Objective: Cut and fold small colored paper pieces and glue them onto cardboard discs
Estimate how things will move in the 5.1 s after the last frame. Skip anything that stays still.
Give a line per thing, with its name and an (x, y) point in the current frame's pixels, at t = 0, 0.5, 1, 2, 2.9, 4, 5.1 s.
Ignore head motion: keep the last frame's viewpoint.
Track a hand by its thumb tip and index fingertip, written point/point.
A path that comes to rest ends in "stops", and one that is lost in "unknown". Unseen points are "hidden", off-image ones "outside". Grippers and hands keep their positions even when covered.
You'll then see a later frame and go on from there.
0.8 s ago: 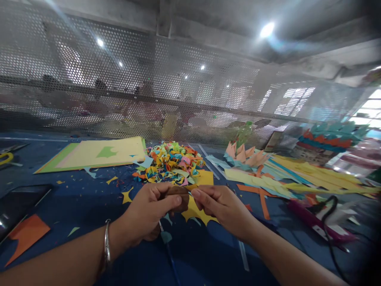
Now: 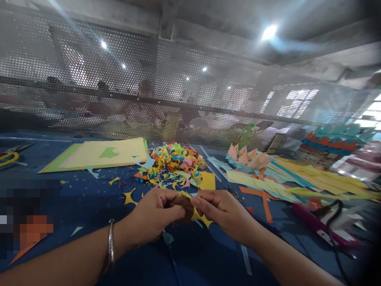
large cardboard disc: (183, 208) (182, 209) (180, 202) (189, 228) (194, 246) stops
yellow paper circle: hidden hidden hidden (186, 219) (186, 219) (186, 219) (161, 173)
dark thread snips: (189, 196) (189, 197) (197, 190) (205, 196) (200, 197) (202, 198) (204, 198)
yellow paper sheet with cut-out edge: (201, 206) (201, 206) (201, 206) (201, 206) (201, 206) (201, 206) (211, 217)
left hand: (186, 216)/(190, 222) (184, 217)/(191, 220) (186, 203)/(180, 206) (193, 222)/(192, 202) (169, 188)/(174, 190) (184, 229)/(185, 215) (164, 177)/(161, 169)
right hand: (191, 199)/(207, 217) (192, 196)/(206, 216) (197, 183)/(202, 203) (192, 195)/(206, 206) (196, 199)/(204, 201) (201, 200)/(207, 199) (202, 204)/(208, 208)

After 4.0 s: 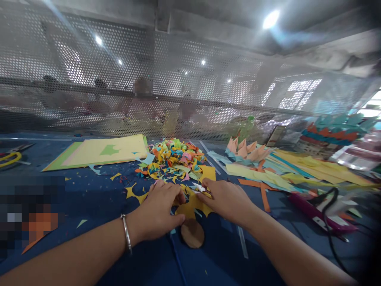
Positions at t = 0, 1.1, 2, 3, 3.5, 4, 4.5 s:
small cardboard disc: (153, 223) (153, 223) (152, 219) (139, 201) (137, 210) stops
yellow paper circle: (186, 211) (160, 167) (177, 208) stops
dark thread snips: (201, 190) (203, 190) (210, 178) (211, 178) (211, 171) (224, 161) (209, 176)
yellow paper sheet with cut-out edge: (202, 201) (208, 205) (207, 192) (204, 193) (205, 191) (200, 148) (143, 146)
left hand: (184, 219)/(184, 206) (163, 171)/(160, 163) (152, 222)/(155, 216) (134, 204)/(143, 192) (186, 181)/(188, 179) (190, 149)/(188, 151) (142, 151)/(135, 150)
right hand: (200, 192)/(206, 191) (201, 196)/(207, 200) (206, 181)/(212, 183) (203, 181)/(212, 186) (204, 175)/(219, 182) (214, 162)/(228, 173) (204, 181)/(215, 186)

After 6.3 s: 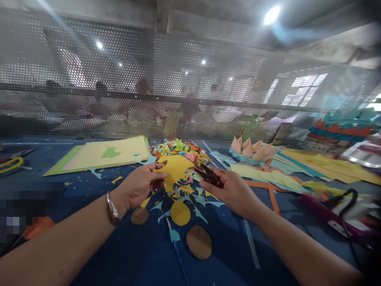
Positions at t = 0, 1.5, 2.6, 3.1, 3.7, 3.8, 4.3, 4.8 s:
dark thread snips: (208, 176) (193, 211) (234, 160) (236, 161) (234, 145) (217, 145) (190, 163) (193, 173)
yellow paper sheet with cut-out edge: (176, 169) (125, 143) (156, 180) (157, 180) (159, 186) (159, 185) (156, 194) (156, 194)
pale yellow paper strip: (252, 174) (252, 174) (252, 174) (250, 173) (247, 167) (234, 170) (167, 191) (172, 200)
left hand: (169, 175)/(167, 168) (135, 152)/(128, 160) (156, 178)/(147, 187) (157, 178)/(147, 187) (164, 176)/(157, 174) (173, 180)/(168, 167) (171, 177)/(170, 176) (162, 156)/(162, 166)
right hand: (201, 182)/(202, 184) (190, 217)/(192, 219) (233, 166)/(232, 163) (234, 169)/(234, 166) (228, 152)/(231, 154) (216, 154)/(219, 155) (183, 171)/(185, 172) (185, 184)/(185, 183)

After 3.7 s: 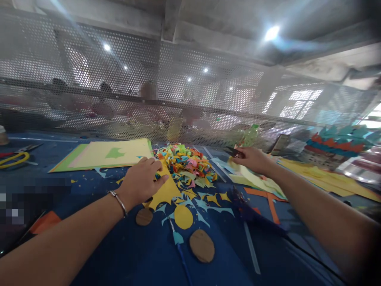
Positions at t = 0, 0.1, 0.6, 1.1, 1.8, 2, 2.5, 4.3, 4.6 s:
small cardboard disc: (144, 217) (144, 217) (144, 217) (144, 217) (154, 208) (181, 189) (193, 199) (185, 188) (184, 188)
dark thread snips: (236, 153) (220, 151) (195, 167) (197, 176) (209, 163) (208, 163) (207, 162) (198, 172) (199, 172)
yellow paper sheet with cut-out edge: (164, 188) (166, 187) (176, 194) stops
pale yellow paper strip: (250, 173) (241, 175) (189, 189) (195, 196) hidden hidden (213, 166) (197, 172) (198, 174)
left hand: (168, 178)/(161, 176) (178, 183)/(173, 170) (176, 179)/(175, 178) (169, 159)/(168, 168) (154, 208)/(157, 203) (183, 192)/(177, 189) (203, 202)/(192, 184) (195, 182)/(191, 170) (198, 187)/(195, 181)
right hand: (229, 159)/(232, 161) (218, 160)/(221, 161) (188, 174)/(190, 176) (190, 187)/(189, 186) (199, 170)/(204, 174) (198, 168)/(203, 173) (196, 168)/(204, 175) (188, 180)/(190, 182) (189, 179)/(191, 183)

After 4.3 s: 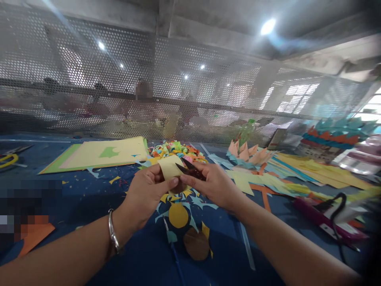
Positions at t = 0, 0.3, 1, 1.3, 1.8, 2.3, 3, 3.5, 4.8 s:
small cardboard disc: (177, 186) (177, 186) (167, 167) (170, 173) (171, 172) (172, 172) (172, 172) (171, 172) (171, 176)
dark thread snips: (191, 169) (191, 169) (182, 168) (182, 169) (182, 167) (182, 167) (183, 167) (183, 167) (186, 170)
pale yellow paper strip: (171, 168) (171, 170) (158, 159) (161, 162) (162, 162) (162, 163) (162, 163) (164, 161) (169, 163)
left hand: (186, 179)/(183, 167) (190, 184)/(187, 178) (175, 168)/(171, 162) (179, 172)/(176, 165) (180, 172)/(178, 164) (182, 172)/(179, 163) (182, 172)/(180, 162) (180, 173)/(177, 160) (178, 178)/(173, 162)
right hand: (181, 177)/(183, 179) (181, 176)/(183, 180) (183, 165)/(182, 184) (182, 164)/(185, 184) (182, 164)/(186, 183) (183, 164)/(186, 183) (183, 164)/(187, 184) (184, 164)/(188, 184) (182, 172)/(192, 189)

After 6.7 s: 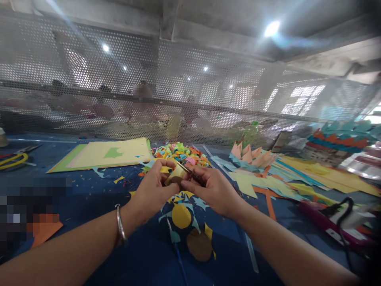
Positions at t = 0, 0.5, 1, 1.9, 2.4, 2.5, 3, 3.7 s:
small cardboard disc: (174, 183) (171, 172) (170, 170) (177, 177) stops
pale yellow paper strip: (179, 173) (175, 162) (175, 161) (176, 162) (176, 161) (176, 161) (178, 161) (180, 162)
left hand: (185, 185)/(177, 169) (179, 174)/(179, 171) (177, 172)/(178, 171) (184, 179)/(187, 181) stops
right hand: (182, 184)/(187, 187) (191, 166)/(186, 183) (186, 169)/(186, 188) (186, 170)/(191, 187) (186, 170)/(192, 189) (186, 171)/(192, 188) (187, 172)/(193, 189) (188, 172)/(195, 188)

